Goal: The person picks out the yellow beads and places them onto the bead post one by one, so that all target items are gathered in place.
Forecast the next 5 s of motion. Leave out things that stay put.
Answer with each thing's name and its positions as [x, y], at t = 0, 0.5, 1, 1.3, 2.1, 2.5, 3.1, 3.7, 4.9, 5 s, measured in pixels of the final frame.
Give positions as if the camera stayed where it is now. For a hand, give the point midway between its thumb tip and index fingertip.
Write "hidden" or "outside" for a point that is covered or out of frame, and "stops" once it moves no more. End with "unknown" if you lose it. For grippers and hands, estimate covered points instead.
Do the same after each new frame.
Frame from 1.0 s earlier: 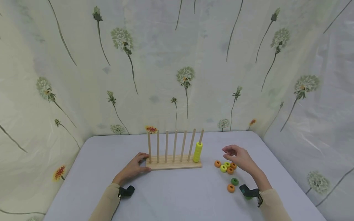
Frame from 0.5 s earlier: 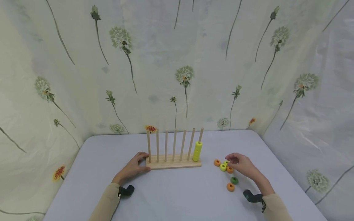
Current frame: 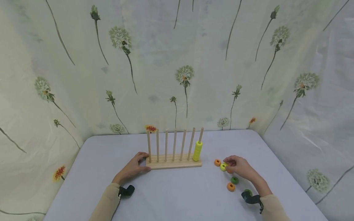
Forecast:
yellow bead: [223, 167] [223, 166] [222, 167] [221, 168] [224, 165] [226, 161] [226, 156] [221, 146] [206, 125] [206, 125]
right hand: [230, 163] [229, 163] [227, 165] [226, 166] [228, 164] [231, 160] [231, 154] [226, 145] [212, 125] [211, 125]

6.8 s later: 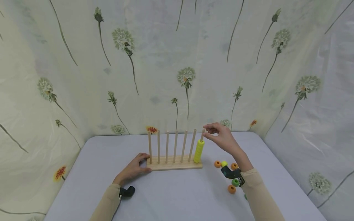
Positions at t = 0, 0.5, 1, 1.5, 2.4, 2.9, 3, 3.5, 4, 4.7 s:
yellow bead: [224, 164] [224, 164] [224, 164] [224, 164] [224, 164] [224, 163] [224, 164] [225, 164] [225, 160] [222, 147]
right hand: [209, 131] [214, 135] [223, 144] [231, 152] [229, 159] [229, 161] [229, 161] [229, 161] [230, 158] [227, 146]

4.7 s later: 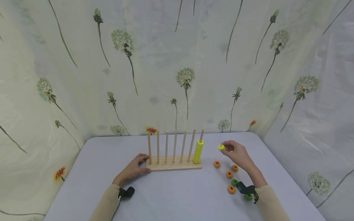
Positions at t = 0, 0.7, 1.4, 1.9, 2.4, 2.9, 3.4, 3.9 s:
yellow bead: [221, 147] [217, 133] [208, 128] [205, 128] [204, 128] [203, 129] [201, 133] [201, 139]
right hand: [227, 146] [222, 132] [214, 128] [211, 128] [210, 128] [209, 129] stops

